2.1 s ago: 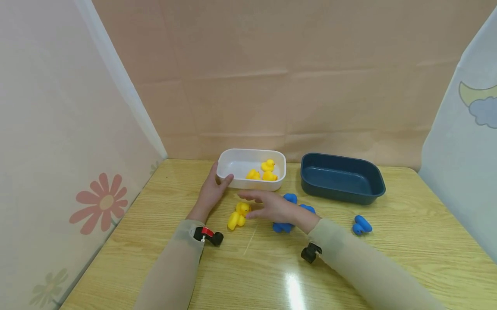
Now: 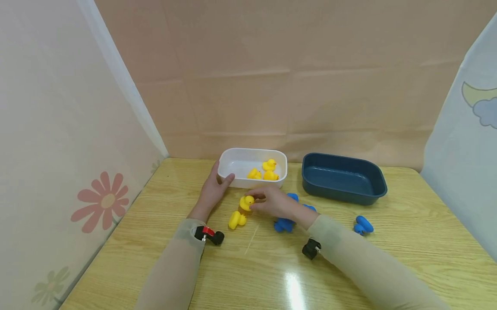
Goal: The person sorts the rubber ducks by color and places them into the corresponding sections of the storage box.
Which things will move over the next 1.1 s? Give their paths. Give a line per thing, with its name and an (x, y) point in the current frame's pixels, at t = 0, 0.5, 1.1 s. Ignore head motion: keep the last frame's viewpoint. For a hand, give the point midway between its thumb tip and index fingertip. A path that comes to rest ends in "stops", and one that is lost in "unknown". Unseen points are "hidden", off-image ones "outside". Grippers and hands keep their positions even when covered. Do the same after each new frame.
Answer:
yellow rubber duck: (246, 203) (252, 188) (262, 168)
right hand: (250, 203) (257, 190) (266, 169)

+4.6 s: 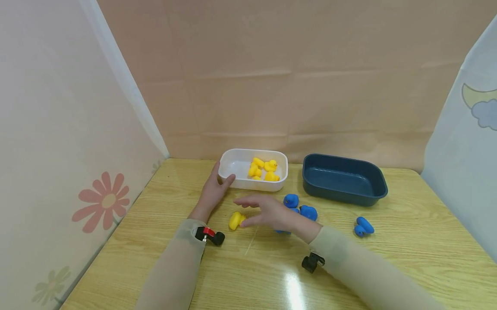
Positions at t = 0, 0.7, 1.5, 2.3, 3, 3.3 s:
yellow rubber duck: (236, 220) (236, 220) (237, 221) (241, 213) (256, 174) (259, 168)
right hand: (240, 214) (236, 223) (238, 224) (244, 215) (260, 176) (261, 168)

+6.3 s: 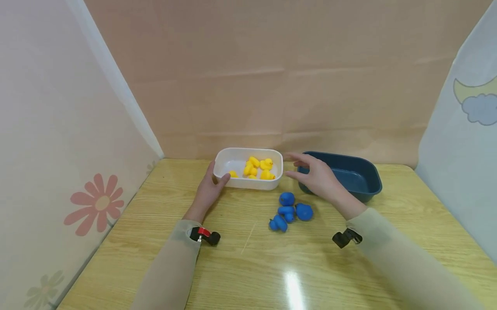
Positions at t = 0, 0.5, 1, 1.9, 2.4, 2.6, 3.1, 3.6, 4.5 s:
right hand: (292, 164) (310, 166) (333, 171) (366, 175) (379, 177) stops

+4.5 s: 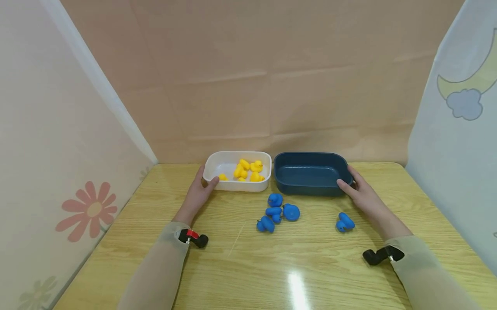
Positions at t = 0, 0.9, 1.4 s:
left hand: (212, 171) (220, 169) (247, 182)

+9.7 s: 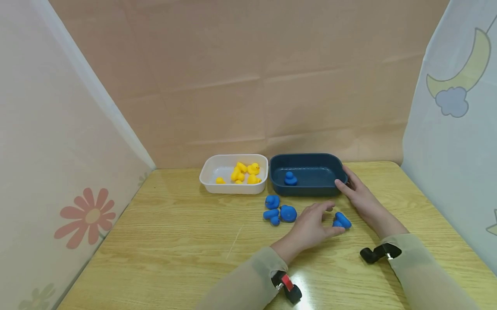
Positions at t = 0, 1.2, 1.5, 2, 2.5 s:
blue rubber duck: (342, 221) (341, 222) (341, 220) (331, 208) (317, 194)
left hand: (347, 218) (349, 224) (347, 223) (338, 211) (322, 196)

